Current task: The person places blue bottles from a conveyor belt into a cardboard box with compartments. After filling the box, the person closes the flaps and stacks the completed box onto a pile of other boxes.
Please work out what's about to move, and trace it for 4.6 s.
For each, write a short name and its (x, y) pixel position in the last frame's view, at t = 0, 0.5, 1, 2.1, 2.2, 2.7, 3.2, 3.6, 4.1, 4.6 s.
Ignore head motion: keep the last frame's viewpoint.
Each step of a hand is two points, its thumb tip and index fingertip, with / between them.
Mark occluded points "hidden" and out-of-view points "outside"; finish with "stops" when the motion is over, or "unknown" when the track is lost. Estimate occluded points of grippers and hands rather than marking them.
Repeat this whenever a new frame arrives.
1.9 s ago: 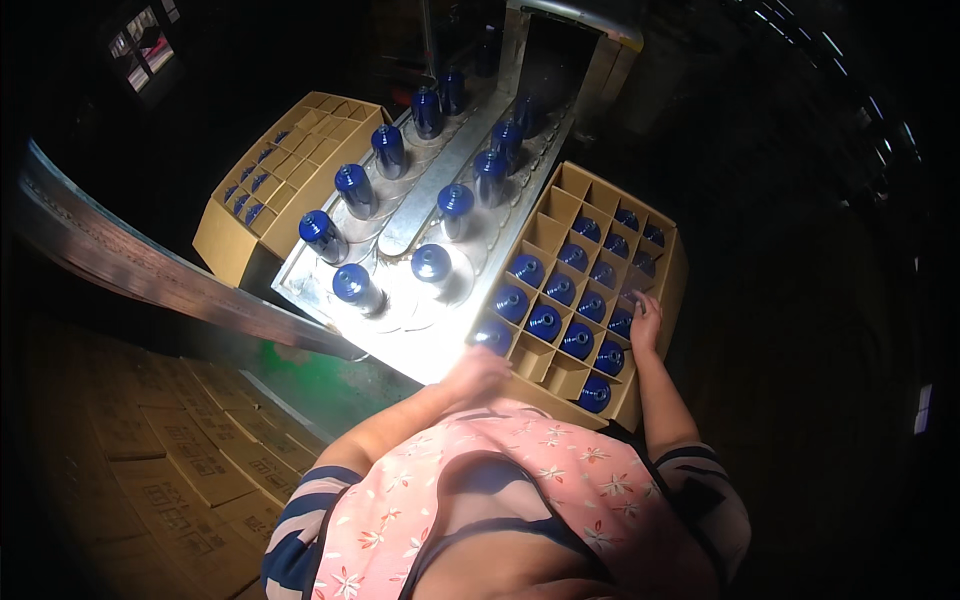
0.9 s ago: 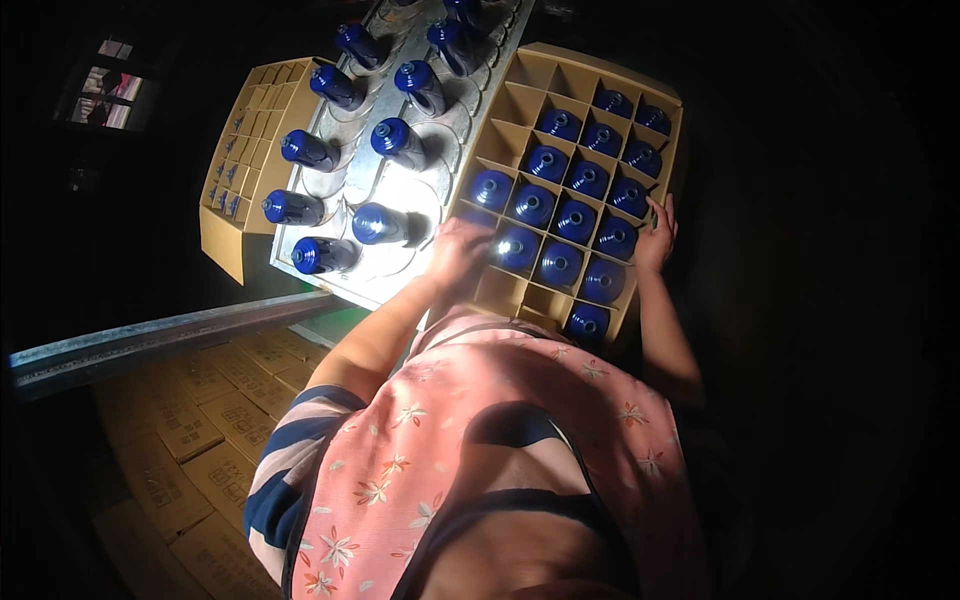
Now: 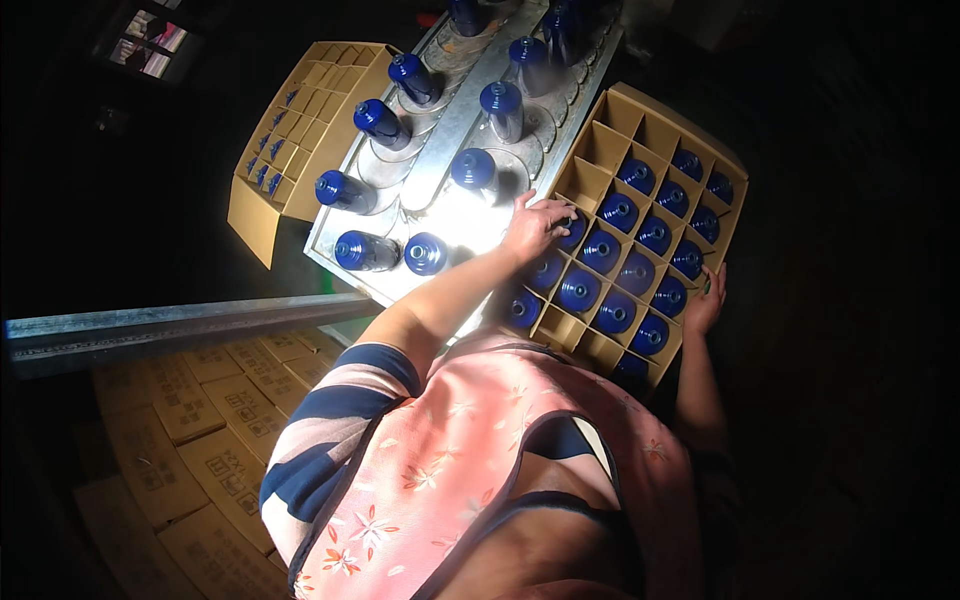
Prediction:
blue bottle: (567, 228) (420, 47) (404, 71) (404, 182) (404, 182) (404, 182) (404, 182) (404, 182) hidden hidden
blue bottle: (618, 211) (618, 211) (618, 211) (632, 212) (624, 189) (393, 164) (383, 49) (426, 35) (433, 50) (433, 50)
blue bottle: hidden hidden hidden hidden hidden (382, 109) (382, 109) (382, 109) (472, 13) (395, 96)
left hand: (564, 235)/(571, 217) (384, 39)/(377, 24) (395, 62)/(384, 58) (630, 213)/(636, 195) (612, 191)/(614, 169) (350, 175)/(336, 157) (348, 53)/(339, 42) (421, 23)/(412, 18) (465, 1)/outside (636, 163)/(648, 149)
right hand: (703, 293)/(706, 267) (712, 290)/(714, 266) (712, 288)/(711, 275) (709, 295)/(711, 272) (711, 292)/(713, 268) (712, 290)/(711, 267) (706, 275)/(717, 259) (701, 261)/(712, 247) (715, 251)/(721, 240) (700, 262)/(704, 250)

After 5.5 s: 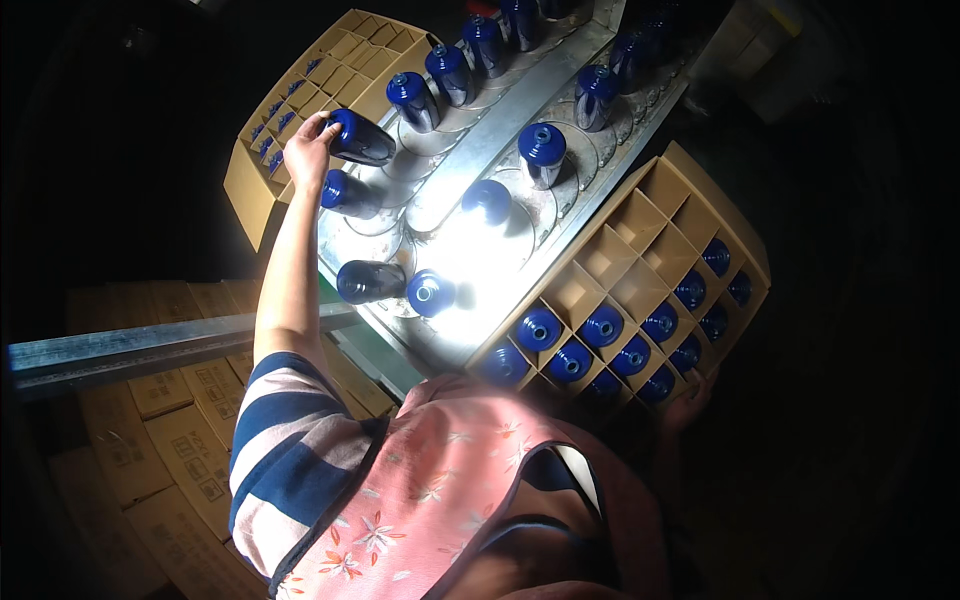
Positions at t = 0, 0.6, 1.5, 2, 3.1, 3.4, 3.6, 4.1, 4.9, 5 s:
blue bottle: (360, 138) (390, 121) (390, 121) hidden hidden hidden hidden hidden hidden hidden
blue bottle: (689, 288) (689, 288) (689, 288) (682, 281) (681, 75) (626, 55) (625, 42) (627, 66) hidden hidden
blue bottle: hidden (475, 246) (578, 106) (623, 85) (648, 43) hidden hidden hidden hidden hidden
blue bottle: hidden hidden hidden hidden (555, 120) (555, 120) (555, 120) (601, 95) (631, 83) (631, 83)
blue bottle: hidden hidden hidden hidden hidden (532, 130) (532, 130) (532, 130) (591, 125) (596, 118)
left hand: (337, 125)/(327, 114) (501, 94)/(503, 72) (573, 92)/(574, 79) (610, 78)/(607, 62) (578, 100)/(567, 75) (529, 120)/(523, 94) (557, 106)/(560, 76) (601, 92)/(600, 76) (583, 120)/(584, 100) (583, 111)/(584, 87)
right hand: (692, 377)/(696, 370) (686, 374)/(693, 367) (698, 364)/(699, 355) (696, 310)/(705, 295) (698, 53)/(705, 54) (626, 34)/(638, 33) (625, 27)/(633, 28) (721, 261)/(724, 254) (709, 322)/(718, 313) (710, 325)/(720, 316)

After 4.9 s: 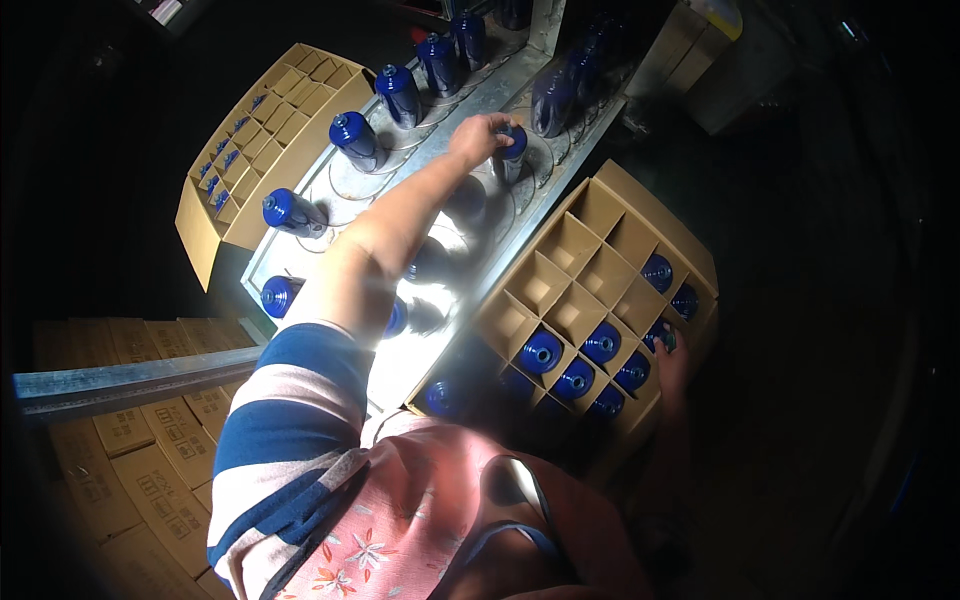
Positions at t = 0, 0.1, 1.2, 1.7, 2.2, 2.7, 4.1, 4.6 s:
blue bottle: (510, 150) (516, 142) (557, 103) hidden hidden hidden hidden hidden
blue bottle: hidden hidden (444, 216) (477, 186) (536, 110) (558, 86) hidden hidden
blue bottle: hidden hidden hidden hidden hidden hidden (314, 162) (302, 187)
left hand: (510, 144)/(511, 124) (509, 135)/(510, 110) (475, 176)/(468, 152) (473, 182)/(476, 164) (535, 100)/(537, 83) (575, 118)/(578, 90) (332, 150)/(291, 159) (316, 177)/(270, 187)
right hand: (656, 339)/(666, 328) (658, 341)/(668, 331) (659, 340)/(669, 328) (654, 339)/(663, 326) (658, 332)/(667, 321) (666, 338)/(676, 327) (583, 356)/(583, 346) (532, 373)/(539, 347)

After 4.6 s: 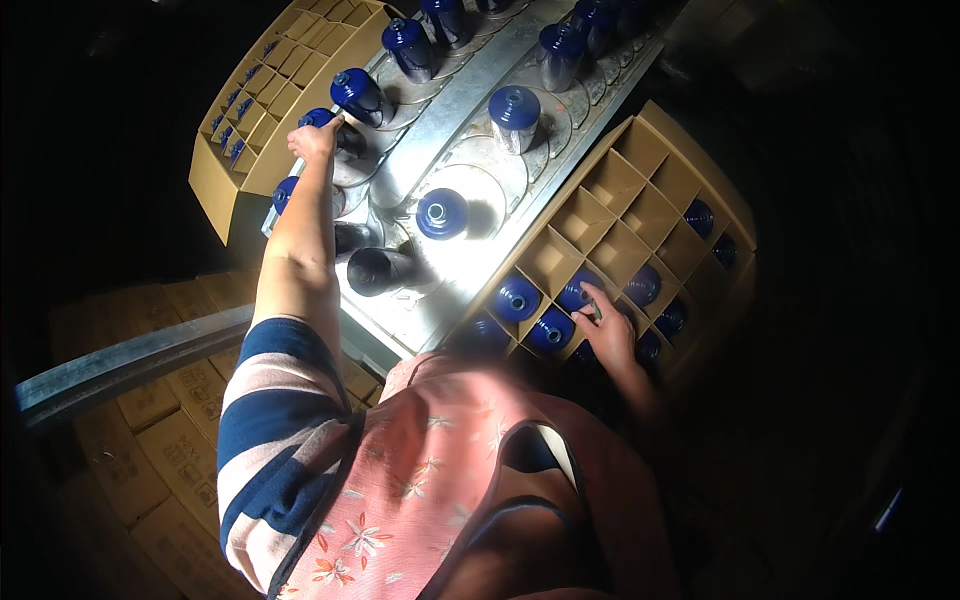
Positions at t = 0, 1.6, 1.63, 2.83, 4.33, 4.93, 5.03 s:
blue bottle: (579, 294) (559, 71) (561, 65) (604, 20) hidden hidden hidden
left hand: (342, 120)/(291, 133) (474, 178)/(479, 149) (476, 174)/(480, 148) (395, 40)/(389, 30) (564, 46)/(553, 19) (557, 53)/(552, 35) (547, 66)/(541, 45)
right hand: (576, 320)/(583, 294) (556, 58)/(564, 48) (562, 56)/(571, 46) (708, 308)/(720, 306) (723, 311)/(720, 302) stops

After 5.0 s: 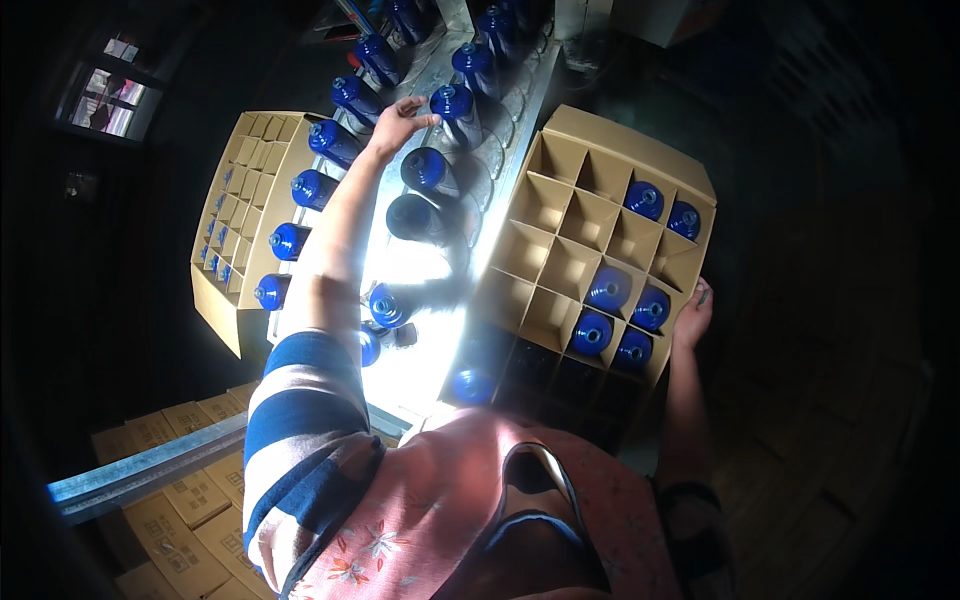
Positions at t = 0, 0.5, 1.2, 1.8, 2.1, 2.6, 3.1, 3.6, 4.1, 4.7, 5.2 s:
blue bottle: (427, 171) (453, 140) (464, 101) hidden hidden hidden hidden hidden hidden hidden hidden
blue bottle: hidden hidden (410, 202) (451, 169) (453, 153) hidden hidden hidden hidden hidden hidden
cardboard box with dividers: (582, 277) (582, 277) (582, 277) (582, 277) (582, 277) (571, 292) (587, 322) (618, 354) (640, 349) (638, 313) (635, 304)
left hand: (439, 122)/(432, 103) (454, 130)/(453, 111) (434, 143)/(428, 122) (452, 161)/(450, 139) (404, 179)/(397, 163) (532, 429)/(543, 418) (656, 458)/(661, 430) (652, 446)/(661, 427) (664, 444)/(673, 422) (628, 327)/(620, 313) (572, 411)/(555, 406)
right hand: (701, 285)/(697, 277) (698, 288)/(695, 280) (700, 287)/(695, 278) (701, 299)/(698, 291) (703, 297)/(699, 289) (692, 299)/(692, 294) (695, 384)/(687, 375) (711, 462)/(706, 458) (722, 433)/(716, 433) (764, 226)/(754, 223) (642, 163)/(628, 144)

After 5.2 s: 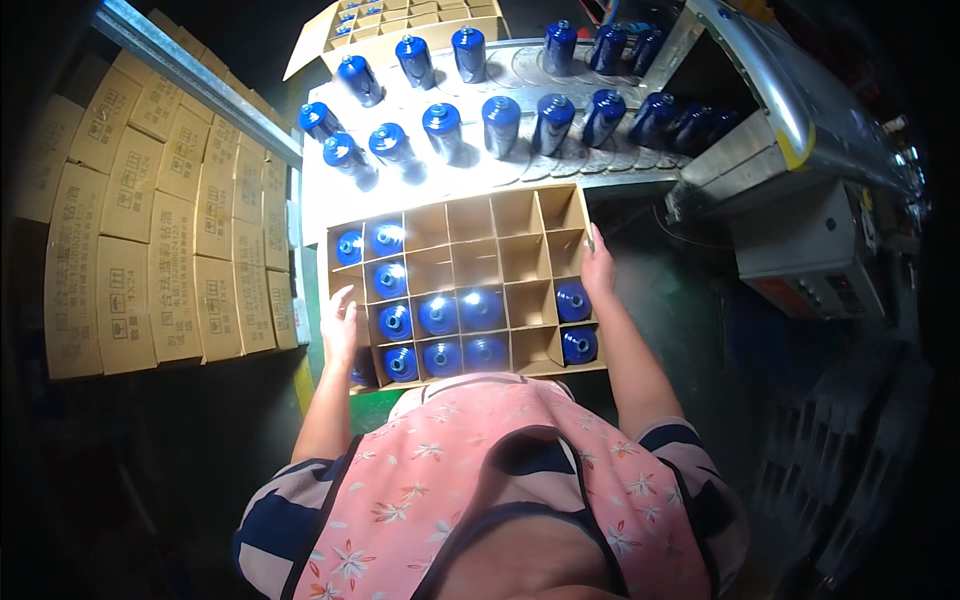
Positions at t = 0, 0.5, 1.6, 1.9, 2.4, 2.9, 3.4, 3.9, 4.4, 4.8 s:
blue bottle: (386, 237) (384, 234) (435, 32) (430, 17) (430, 17) (430, 17) (430, 17) (430, 17) hidden hidden
cardboard box with dividers: (462, 288) (454, 272) (473, 228) (470, 231) (498, 243) (492, 252) (497, 244) (489, 255) (446, 283) (448, 279)
left hand: (353, 302)/(350, 284) (386, 242)/(384, 220) (433, 24)/(428, 15) (541, 68)/(549, 53) (602, 95)/(597, 85) (560, 79)/(561, 66) (567, 94)/(571, 80) (582, 95)/(584, 80) (339, 306)/(337, 291) (408, 165)/(410, 146)
right hand: (586, 241)/(594, 222) (585, 240)/(592, 217) (586, 234)/(590, 200) (583, 236)/(588, 204) (587, 240)/(595, 212) (587, 242)/(597, 211) (588, 234)/(595, 210) (585, 241)/(594, 216) (584, 243)/(589, 221) (581, 242)/(587, 224)

